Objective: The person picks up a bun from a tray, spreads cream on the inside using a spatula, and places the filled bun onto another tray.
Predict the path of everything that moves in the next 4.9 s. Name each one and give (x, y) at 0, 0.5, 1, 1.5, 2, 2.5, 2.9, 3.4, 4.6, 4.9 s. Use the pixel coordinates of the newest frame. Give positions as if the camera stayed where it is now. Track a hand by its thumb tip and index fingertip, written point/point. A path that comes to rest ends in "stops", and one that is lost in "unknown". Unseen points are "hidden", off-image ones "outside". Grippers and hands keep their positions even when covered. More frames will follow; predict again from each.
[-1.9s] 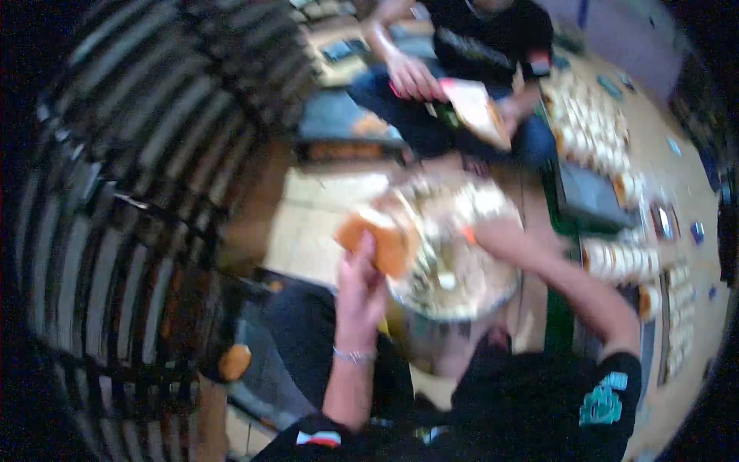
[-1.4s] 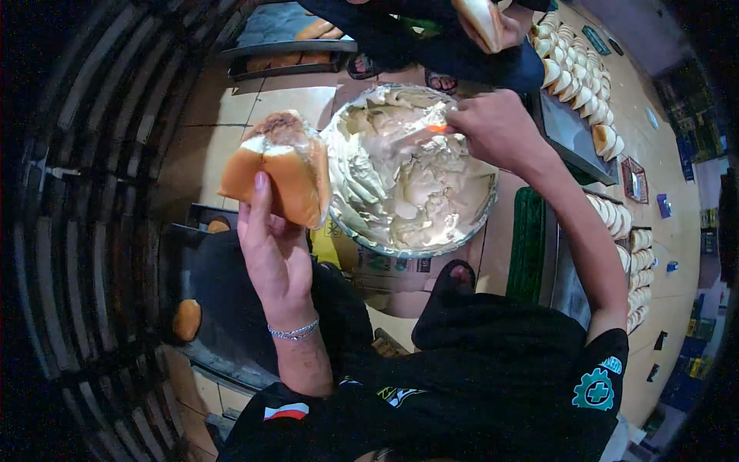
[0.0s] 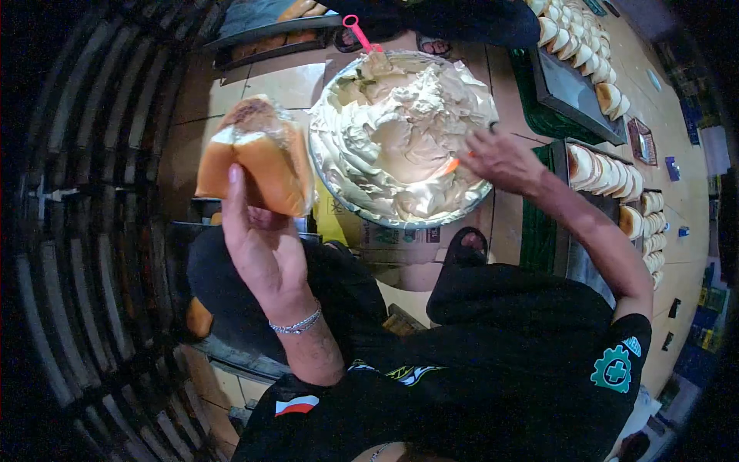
split golden bun: (256, 158) (264, 153) (284, 148) (298, 147) (292, 142) (295, 150) (378, 175) (361, 161) (342, 146) (308, 142)
orange spatula: (450, 165) (444, 182) (456, 191) (471, 179) (446, 194) (462, 164) (490, 110) (504, 113) (417, 118) (490, 139)
left hand: (228, 176)/(236, 152) (236, 173)/(246, 151) (253, 164)/(262, 143) (264, 163)/(273, 141) (258, 157)/(268, 134) (257, 166)/(275, 142) (330, 163)/(359, 140) (332, 163)/(345, 137) (311, 150)/(325, 129) (337, 159)/(312, 128)
right hand: (477, 160)/(470, 150) (467, 170)/(461, 163) (480, 184)/(477, 179) (487, 182)/(487, 180) (460, 196)/(464, 200) (473, 173)/(471, 185) (492, 125)/(479, 102) (523, 125)/(510, 103) (463, 148)/(442, 112) (505, 166)/(491, 138)

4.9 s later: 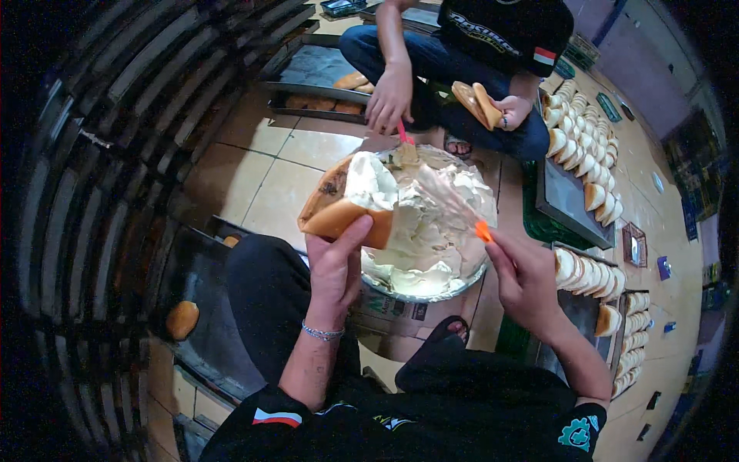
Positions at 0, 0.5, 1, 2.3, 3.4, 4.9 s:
split golden bun: (349, 202) (380, 211) (373, 207) (374, 226) (395, 228) (387, 243)
orange spatula: (480, 229) (449, 248) (478, 222) (494, 216) (504, 313) (466, 247)
left hand: (368, 221)/(353, 193) (390, 220)/(371, 179) (387, 217)/(362, 181) (349, 208)/(371, 197) (367, 215)/(381, 207) (369, 224)/(392, 214)
right hand: (488, 250)/(481, 228) (467, 278)/(457, 253) (491, 251)/(486, 228) (504, 226)/(495, 213) (509, 322)/(508, 316) (507, 260)/(488, 238)

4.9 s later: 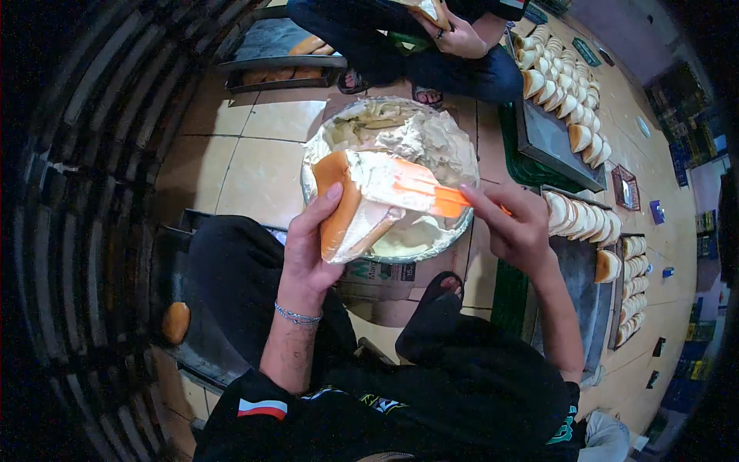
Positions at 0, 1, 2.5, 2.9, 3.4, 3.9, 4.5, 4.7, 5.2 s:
split golden bun: (353, 206) (332, 187) (331, 183) (339, 195) (343, 204) (339, 196) (374, 179) (459, 219) (598, 266)
orange spatula: (443, 200) (425, 233) (404, 279) (483, 176) (461, 199) (451, 221) (445, 166) stops
left hand: (329, 187)/(356, 172) (324, 181)/(330, 167) (353, 184)/(318, 147) (323, 187)/(328, 165) (308, 186)/(345, 167) (309, 179)/(334, 163) (354, 191)/(350, 168) (416, 232)/(411, 197) (454, 253)/(444, 213)
right hand: (492, 211)/(467, 187) (465, 269)/(448, 229) (460, 285)/(438, 262) (495, 194)/(493, 179) (467, 211)/(459, 191) (467, 225)/(459, 211) (442, 194)/(463, 136) (451, 262)/(486, 171) (594, 270)/(614, 280)

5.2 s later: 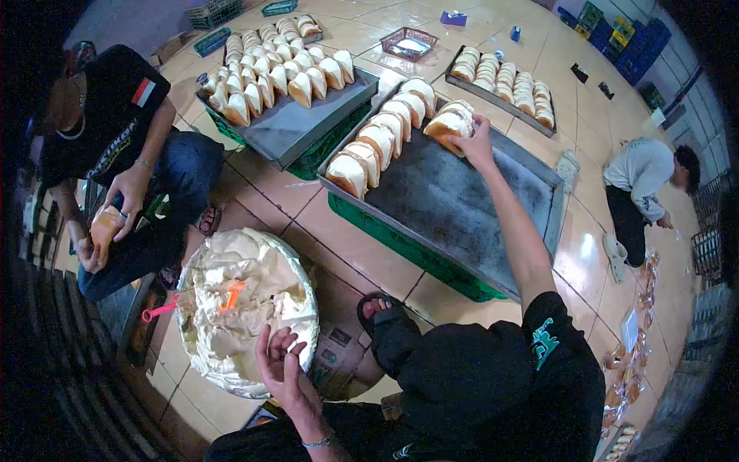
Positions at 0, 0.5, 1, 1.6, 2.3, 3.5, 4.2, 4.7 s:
split golden bun: outside outside outside outside outside (146, 403) (152, 414) (194, 396)
left hand: (294, 353)/(266, 326) (309, 341)/(284, 323) outside outside outside/(179, 458) (166, 441)/(144, 411) (165, 430)/(144, 403) (199, 407)/(182, 386)
right hand: (448, 139)/(473, 117) (446, 132)/(476, 119) (451, 97)/(448, 89) (176, 284)/(168, 281) outside/(171, 431) (175, 407)/(175, 395) (163, 423)/(132, 362) (172, 382)/(158, 357)

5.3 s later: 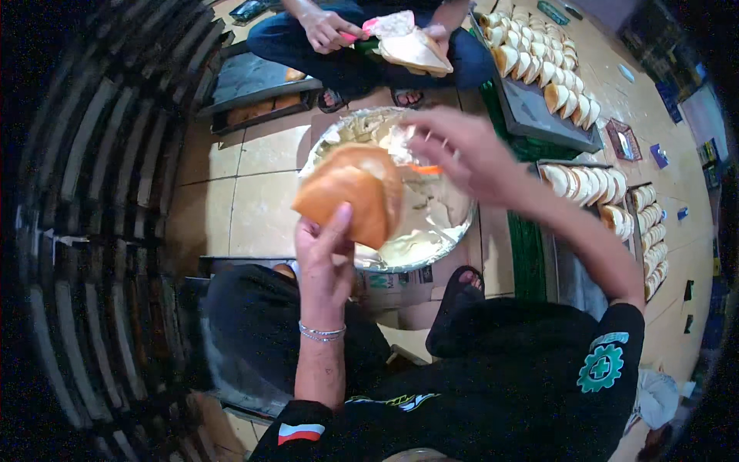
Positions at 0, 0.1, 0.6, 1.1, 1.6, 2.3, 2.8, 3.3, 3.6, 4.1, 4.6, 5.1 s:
split golden bun: (350, 196) (319, 192) (264, 206) (286, 200) (309, 195) (305, 200) (309, 199) (298, 202) (298, 201) (375, 206) (352, 202) (348, 204)
orange spatula: (423, 169) (423, 169) (433, 148) (407, 193) (414, 219) (450, 213) (434, 238) (429, 238) (442, 207) (443, 153) (491, 122) (417, 158)
left hand: (342, 208)/(334, 188) (305, 213)/(301, 195) (241, 229)/(249, 207) unknown
right hand: (416, 145)/(415, 129) (442, 155)/(451, 139) (461, 150)/(463, 150) (440, 189)/(443, 185) (447, 215)/(445, 208) (473, 211)/(468, 207) (454, 234)/(450, 234) (442, 238)/(445, 245) (455, 210)/(458, 219) (454, 168)/(434, 150) (511, 143)/(489, 122) (476, 168)/(442, 154)

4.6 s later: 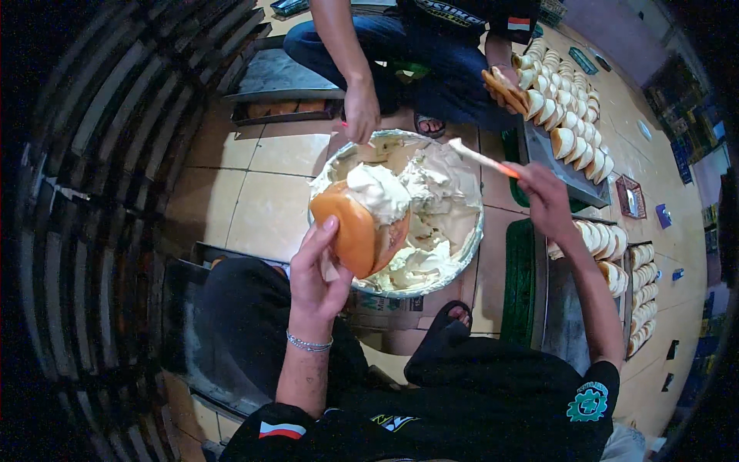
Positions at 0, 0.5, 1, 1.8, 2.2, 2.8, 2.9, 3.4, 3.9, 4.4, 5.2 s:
split golden bun: (359, 225) (354, 225) (350, 220) (355, 211) (337, 208) (352, 234) (351, 232) (338, 216) (322, 211) (374, 236) (338, 218)
orange spatula: (506, 170) (432, 195) (412, 185) (426, 234) (461, 222) (466, 205) (476, 195) (480, 208) (502, 296) (523, 252) (413, 278)
left hand: (323, 219)/(345, 201) (334, 224)/(342, 207) (320, 216)/(335, 202) (373, 224)/(341, 184) (361, 228)/(330, 194) (327, 233)/(341, 208) (319, 231)/(339, 205) (302, 223)/(320, 199) (292, 220)/(307, 199) (349, 231)/(360, 207) (319, 214)/(332, 200)
right hand: (520, 190)/(503, 168) (484, 211)/(454, 193) (455, 224)/(431, 186) (446, 270)/(431, 235) (480, 249)/(464, 220) (482, 208)/(468, 197) (486, 207)/(472, 196) (487, 228)/(474, 215) (509, 310)/(504, 292) (527, 267)/(524, 256) (452, 295)/(432, 270)

